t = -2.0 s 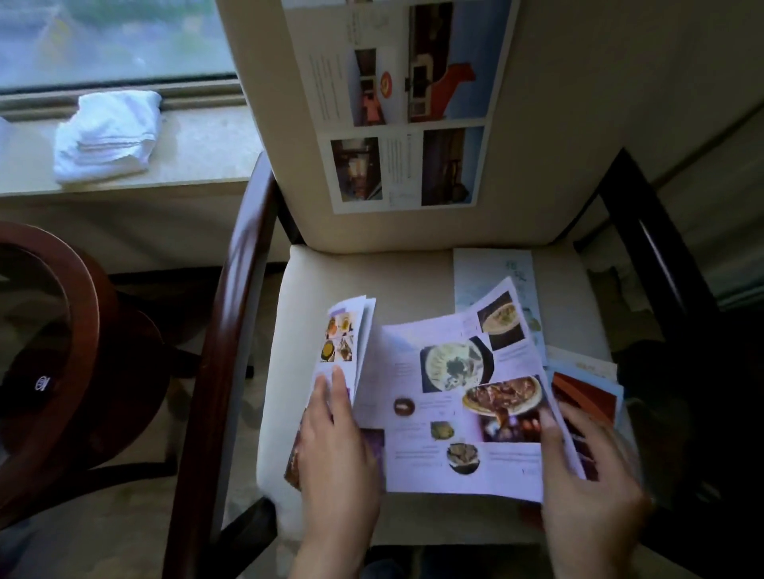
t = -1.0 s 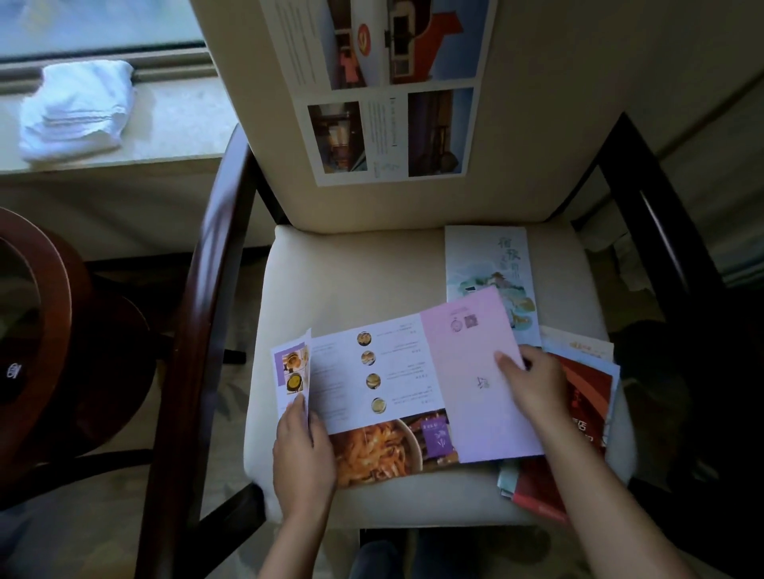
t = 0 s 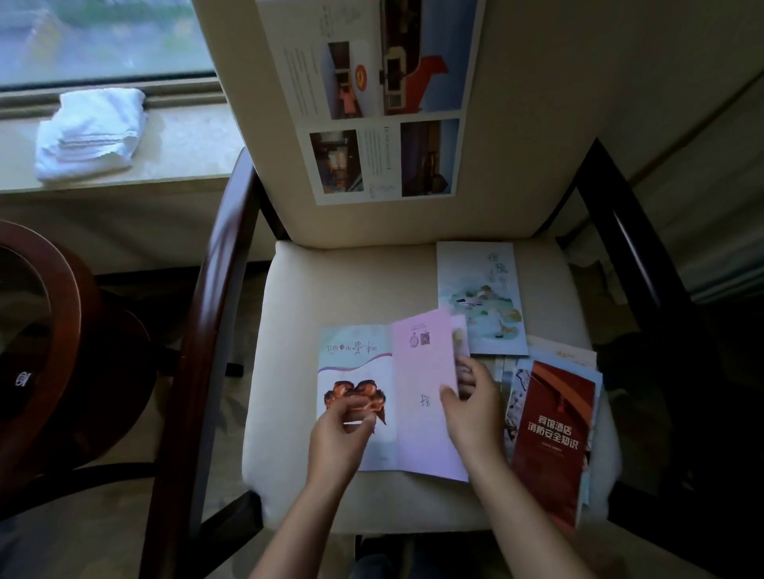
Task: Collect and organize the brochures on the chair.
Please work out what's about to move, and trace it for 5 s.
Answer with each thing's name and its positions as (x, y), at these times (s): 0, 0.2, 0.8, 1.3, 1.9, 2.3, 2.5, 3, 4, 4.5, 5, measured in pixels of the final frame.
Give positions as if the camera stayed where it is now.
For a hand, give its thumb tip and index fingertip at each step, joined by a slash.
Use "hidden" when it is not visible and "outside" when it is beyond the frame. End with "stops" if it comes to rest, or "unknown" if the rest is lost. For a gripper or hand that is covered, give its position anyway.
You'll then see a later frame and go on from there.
food brochure with crab cover: (396, 396) (394, 395) (422, 386) (466, 439) (535, 400) hidden hidden hidden (524, 423) stops
fold-out brochure with horse statue cover: (380, 84) (380, 84) (380, 84) (380, 84) (380, 84) (380, 84) (390, 88) (381, 101) (409, 364) (415, 373) (419, 381)
left hand: (371, 417)/(370, 405) (414, 425)/(403, 394) (415, 399)/(374, 370) (421, 422)/(434, 418) (423, 370)/(439, 347) outside outside outside (377, 532)/(388, 472) (344, 311)/(324, 295) (359, 282)/(360, 273)
right hand: (446, 386)/(452, 357) (467, 407)/(488, 376) (473, 375)/(469, 376) (531, 401)/(481, 413) (554, 382)/(554, 361) outside outside outside (448, 547)/(423, 467) unknown

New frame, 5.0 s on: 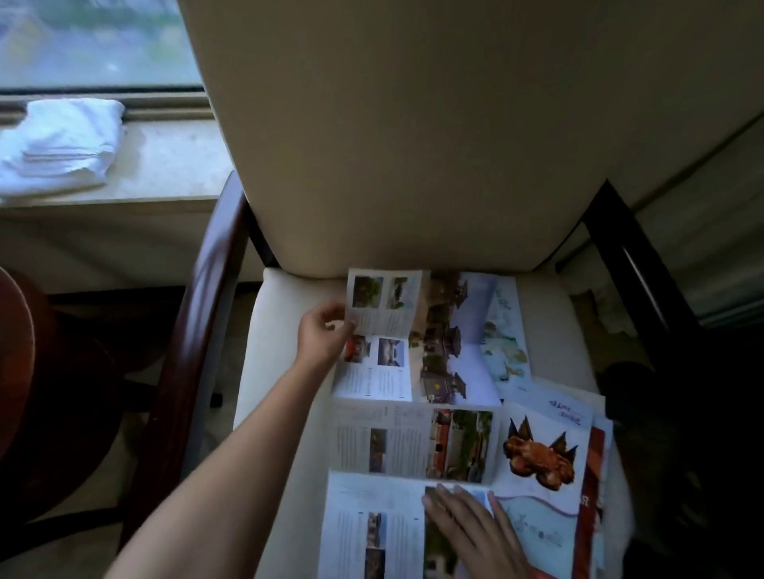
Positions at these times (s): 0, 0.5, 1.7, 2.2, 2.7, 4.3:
fold-out brochure with horse statue cover: (414, 418) (415, 448) (407, 394) (394, 441) (453, 449) (461, 345)
red safety leaflet: (590, 495) (590, 495) (590, 495) (590, 495) (605, 480) (482, 426)
left hand: (356, 319)/(357, 310) (384, 399)/(381, 350) (387, 448)/(383, 393) (369, 446)/(374, 412) (438, 471)/(438, 480) (472, 352)/(453, 338)
right hand: (426, 554)/(422, 492) (439, 397)/(450, 336) (426, 446)/(436, 391) (432, 456)/(421, 421) (580, 480)/(597, 462) (489, 349)/(524, 351)

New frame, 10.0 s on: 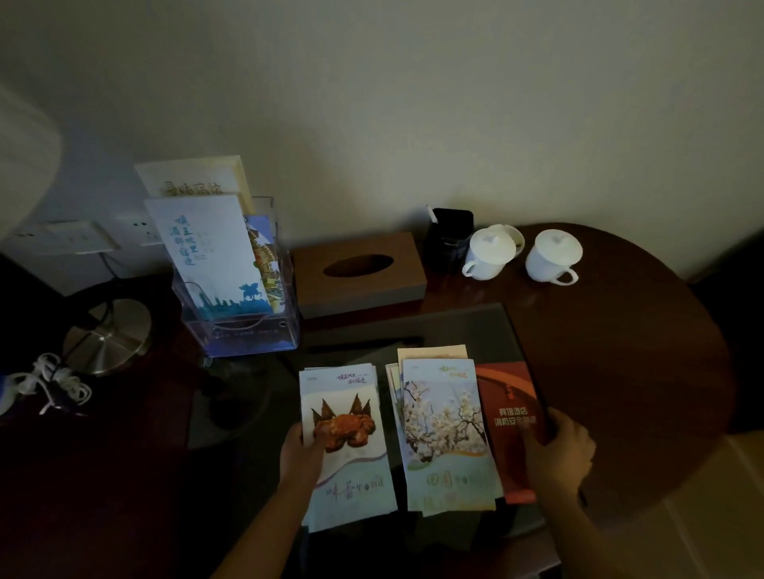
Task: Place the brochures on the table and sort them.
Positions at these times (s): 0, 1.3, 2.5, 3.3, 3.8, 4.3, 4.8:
brochure with blossom cover: (449, 435) (346, 446) hidden hidden hidden hidden hidden
brochure with brown jar cover: (432, 352) (432, 352) (348, 455) (333, 385) (340, 383) (327, 383) (332, 380)
brochure with green countryside cover: hidden hidden (441, 425) (347, 473) (358, 469) (341, 473) (343, 472)
peach brochure with red monument cover: hidden hidden hidden (442, 429) (441, 422) (416, 429) (427, 420)
left hand: (326, 429)/(318, 426) (347, 428)/(349, 404) (315, 487)/(309, 475) (312, 441)/(315, 451) (333, 458)/(320, 449) (327, 447)/(321, 451) (331, 446)/(330, 453)
right hand: (524, 428)/(548, 417) (347, 482)/(355, 451) (421, 462)/(472, 420) (364, 464)/(365, 458) (410, 460)/(435, 425) (385, 458)/(389, 444) (438, 436)/(450, 431)

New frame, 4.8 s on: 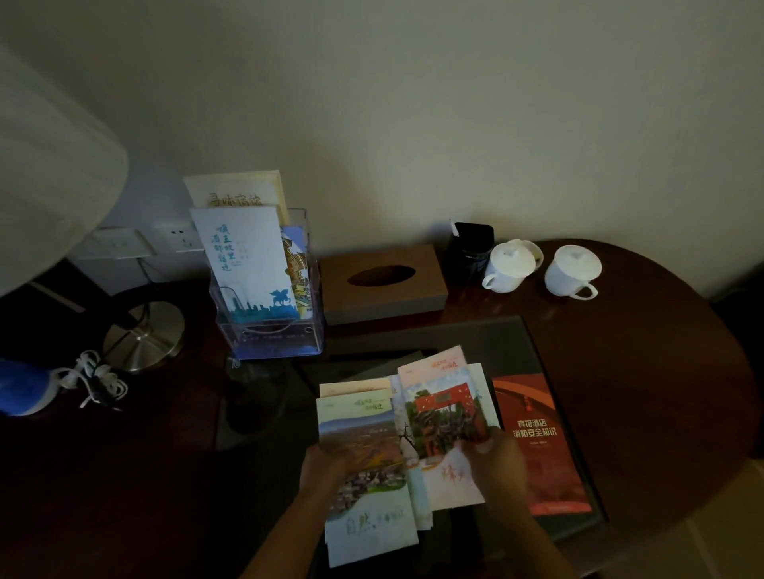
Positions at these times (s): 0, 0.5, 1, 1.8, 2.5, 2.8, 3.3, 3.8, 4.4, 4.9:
red safety leaflet: (541, 442) (541, 442) (541, 442) (541, 442) (541, 442) (541, 442) (539, 437) (463, 414) (355, 436) (343, 429)
brochure with green countryside cover: (365, 475) (342, 518) hidden hidden hidden hidden hidden hidden hidden hidden
peach brochure with red monument cover: (448, 427) (388, 459) (368, 474) (349, 414) (387, 460) (386, 465) (371, 457) (371, 453) (356, 369) (313, 296)
left hand: (353, 449)/(353, 456) (341, 433)/(348, 451) (355, 450)/(352, 448) (338, 417)/(318, 387) (379, 448)/(347, 438) (373, 441)/(361, 447) (356, 440)/(345, 427) (352, 434)/(343, 424) (342, 426)/(336, 400) (330, 424)/(319, 395)
right hand: (459, 444)/(470, 439) (406, 469)/(408, 465) (380, 478)/(411, 431) (359, 427)/(371, 391) (400, 455)/(410, 443) (394, 461)/(409, 441) (529, 454)/(584, 439) (470, 416)/(473, 408) (365, 431)/(378, 402) (363, 431)/(364, 400)

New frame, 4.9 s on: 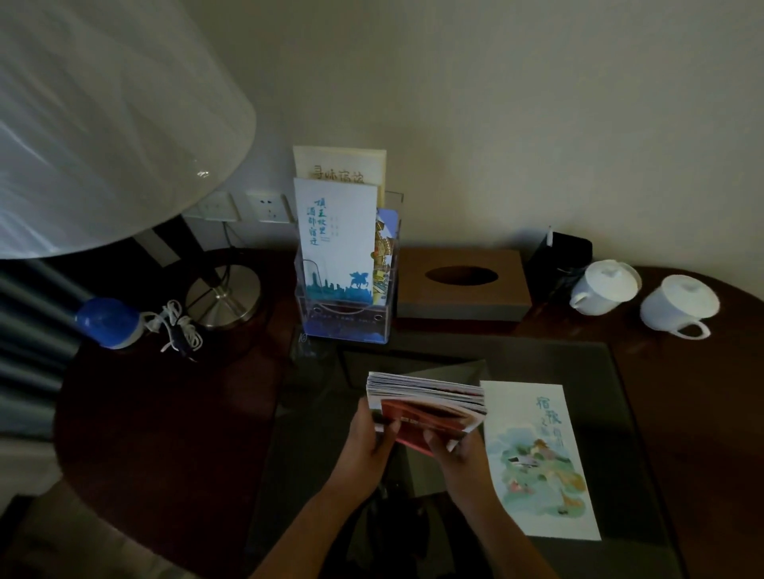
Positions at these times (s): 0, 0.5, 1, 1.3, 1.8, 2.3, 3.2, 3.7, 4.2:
red safety leaflet: (420, 426) (370, 259) (323, 251) (322, 265) (327, 276) (329, 296) stops
white booklet with watercolor landscape: (540, 457) (540, 457) (540, 457) (540, 457) (540, 457) (519, 442) (483, 398) (328, 237) (318, 251)
peach brochure with red monument cover: (407, 282) (376, 195) (323, 199) (321, 221) (333, 229) (332, 232) (332, 232) hidden hidden
left hand: (400, 418)/(396, 385) (344, 264)/(335, 259) (310, 263)/(302, 258) (311, 282)/(295, 267) (310, 282)/(295, 270) (427, 411)/(432, 402) (424, 400)/(422, 370) (299, 255)/(296, 239) (294, 258)/(290, 238)
right hand: (429, 432)/(436, 400) (382, 278)/(398, 256) (341, 271)/(354, 255) (344, 286)/(359, 274) (363, 269)/(377, 258) (536, 398)/(545, 391) (495, 417)/(511, 396) (375, 265)/(380, 248) (365, 279)/(372, 260)

